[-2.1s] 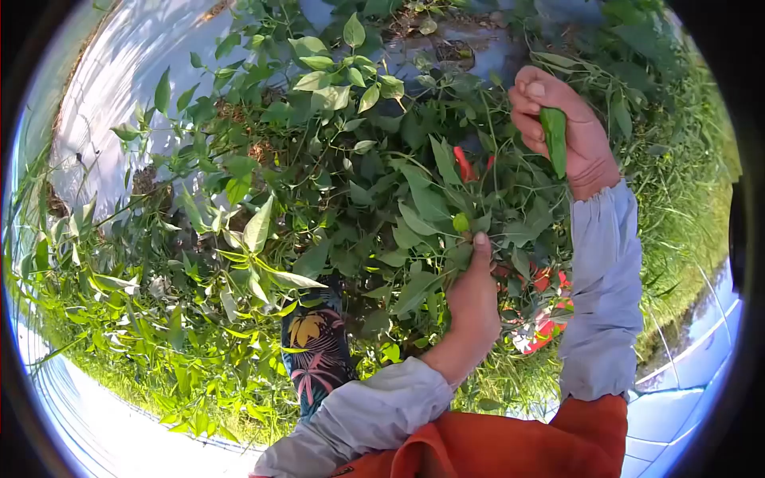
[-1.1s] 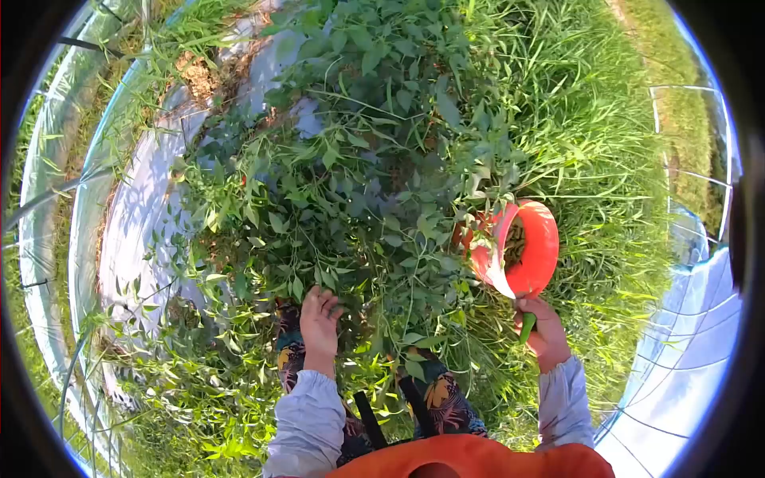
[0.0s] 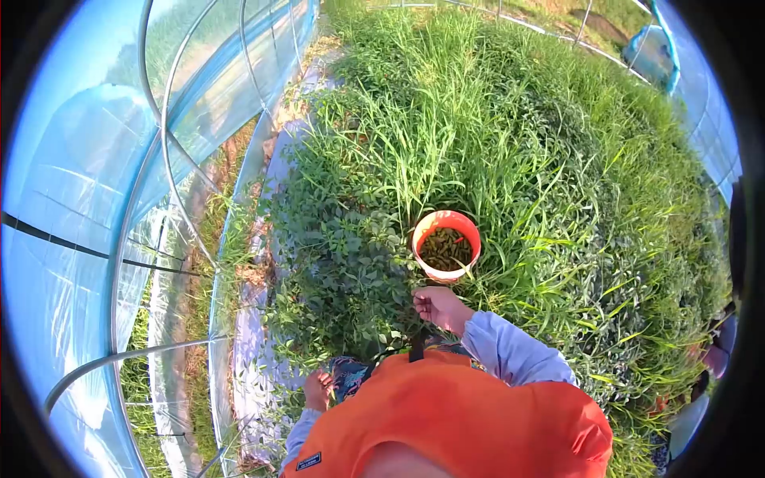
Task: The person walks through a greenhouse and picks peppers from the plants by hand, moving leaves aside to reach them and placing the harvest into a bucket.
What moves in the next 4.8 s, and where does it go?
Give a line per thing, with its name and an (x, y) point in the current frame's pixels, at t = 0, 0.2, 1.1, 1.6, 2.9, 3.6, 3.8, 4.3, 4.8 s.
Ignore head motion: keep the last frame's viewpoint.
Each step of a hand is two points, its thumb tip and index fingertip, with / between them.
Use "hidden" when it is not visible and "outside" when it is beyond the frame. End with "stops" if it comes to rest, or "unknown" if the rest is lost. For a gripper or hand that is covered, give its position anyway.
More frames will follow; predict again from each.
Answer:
left hand: (319, 370)/(319, 376) (320, 369)/(320, 374) (326, 376)/(328, 375) (325, 380)/(326, 380) (325, 394)/(326, 394) (367, 438)/(370, 434) (373, 438)/(374, 436) (355, 428)/(356, 425) (362, 428)/(365, 426)
right hand: (418, 292)/(415, 294) (424, 296)/(419, 297) (447, 291)/(445, 291) (451, 296)/(448, 297) (468, 305)/(471, 302) (391, 300)/(391, 300) (372, 307)/(372, 307) (396, 313)/(392, 312) (386, 312)/(386, 312)

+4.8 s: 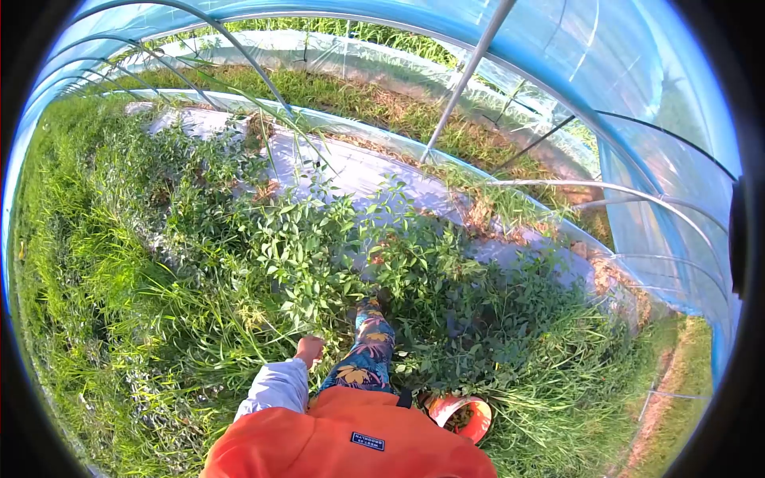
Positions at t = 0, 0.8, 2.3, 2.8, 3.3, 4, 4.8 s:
left hand: (324, 342)/(324, 343) (359, 311)/(361, 307) outside outside (536, 20)/(526, 12) (585, 253)/(580, 252) (546, 271)/(543, 272)
right hand: (459, 414)/(456, 410) (443, 445)/(441, 444) (430, 415)/(426, 414) (464, 390)/(460, 389) (491, 396)/(489, 395) (518, 380)/(515, 377) (550, 292)/(548, 290)

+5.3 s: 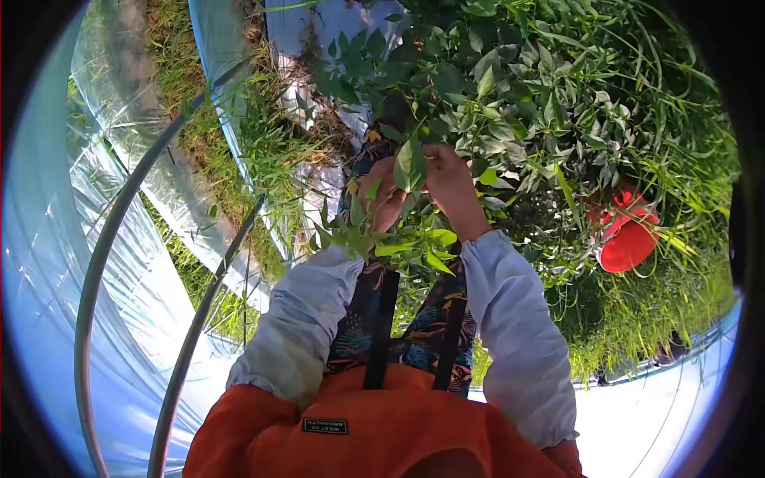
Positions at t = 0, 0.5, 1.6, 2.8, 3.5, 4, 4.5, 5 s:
left hand: (407, 182)/(406, 165) (427, 213)/(422, 182) (350, 158)/(362, 155) (349, 160)/(372, 157) (336, 154)/(359, 149) (356, 157)/(381, 154) (366, 168)/(379, 160) (406, 187)/(404, 174)
right hand: (414, 157)/(420, 154) (408, 215)/(409, 209) (424, 174)/(436, 158) (387, 233)/(395, 226) (404, 150)/(416, 129) (424, 154)/(427, 165) (577, 244)/(562, 240) (643, 287)/(636, 279)

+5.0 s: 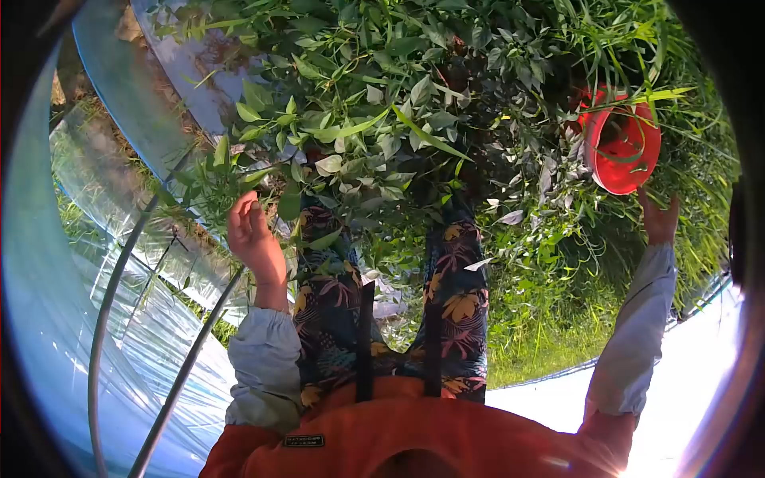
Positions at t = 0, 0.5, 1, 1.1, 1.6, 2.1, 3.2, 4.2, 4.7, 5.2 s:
left hand: (256, 206)/(250, 196) (373, 124)/(384, 85) (325, 137)/(319, 132) (325, 134)/(320, 133) (320, 140)/(318, 132) (393, 155)/(393, 130) (376, 119)/(377, 112) (370, 113)/(377, 107) (386, 119)/(385, 116) (382, 130)/(377, 114)
right hand: (664, 191)/(652, 185) (465, 167)/(460, 162) (453, 118)/(446, 115) (447, 101)/(442, 95) (392, 68)/(407, 59) (446, 24)/(441, 13) (433, 47)/(431, 42) (582, 91)/(562, 83) (615, 112)/(614, 103) (343, 4)/outside

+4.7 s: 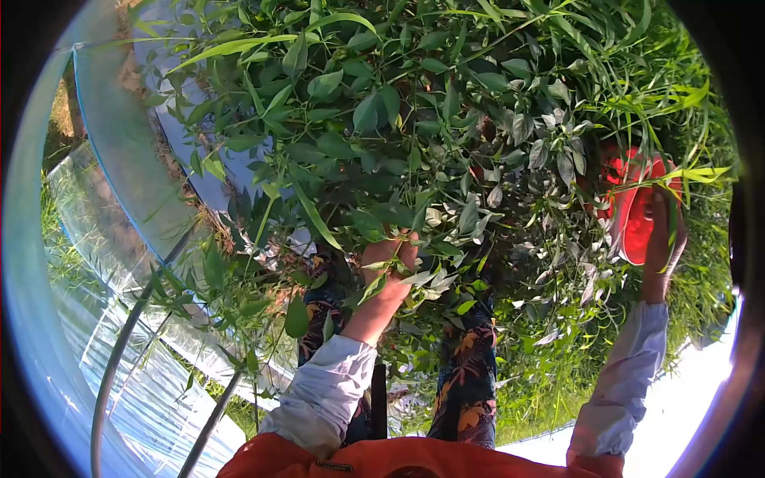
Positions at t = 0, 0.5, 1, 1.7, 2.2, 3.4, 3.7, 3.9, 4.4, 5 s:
handful of green peppers: hidden hidden hidden (432, 267) hidden (371, 102) (586, 270) hidden hidden hidden
left hand: (404, 234)/(404, 230) (401, 253)/(395, 232) (389, 249)/(368, 201) (447, 277)/(454, 254) (443, 275)/(454, 259) (429, 286)/(433, 260) (435, 279)/(441, 260) (441, 276)/(447, 258) (442, 280)/(443, 258) (425, 289)/(442, 270)
right hand: (657, 201)/(654, 189) (349, 80)/(342, 54) (431, 177)/(442, 154) (387, 286)/(390, 267) (395, 129)/(394, 126) (344, 73)/(340, 82) (607, 259)/(584, 236) (662, 269)/(650, 262) (515, 278)/(515, 263) (382, 109)/(386, 95)

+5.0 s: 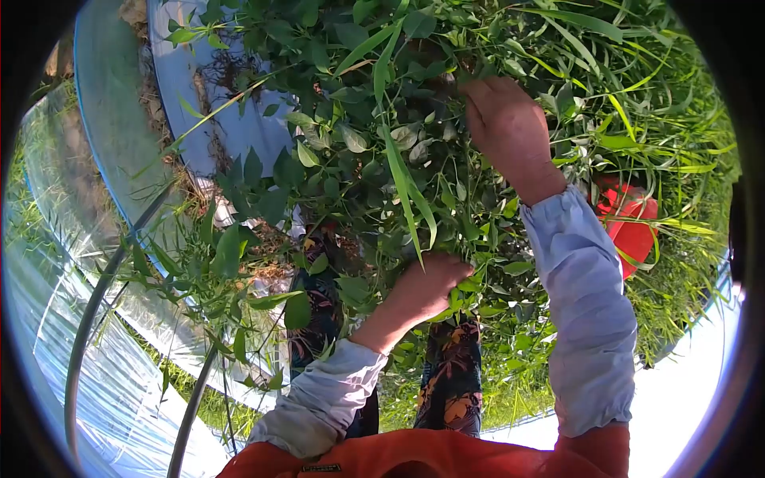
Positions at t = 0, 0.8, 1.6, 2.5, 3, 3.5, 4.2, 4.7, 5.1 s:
left hand: (448, 285)/(468, 268) (454, 205)/(368, 138) (463, 248)/(480, 218) (470, 273)/(467, 253) (475, 278)/(466, 262) (462, 265)/(472, 240) (455, 271)/(468, 239) (464, 280)/(464, 255) (457, 297)/(460, 270)
right hand: (466, 103)/(469, 91) (456, 209)/(449, 185) (444, 221)/(447, 188) (433, 238)/(430, 221) (446, 255)/(450, 249) (407, 314)/(415, 314) (410, 148)/(415, 144) (387, 224)/(385, 210) (371, 218)/(367, 203)

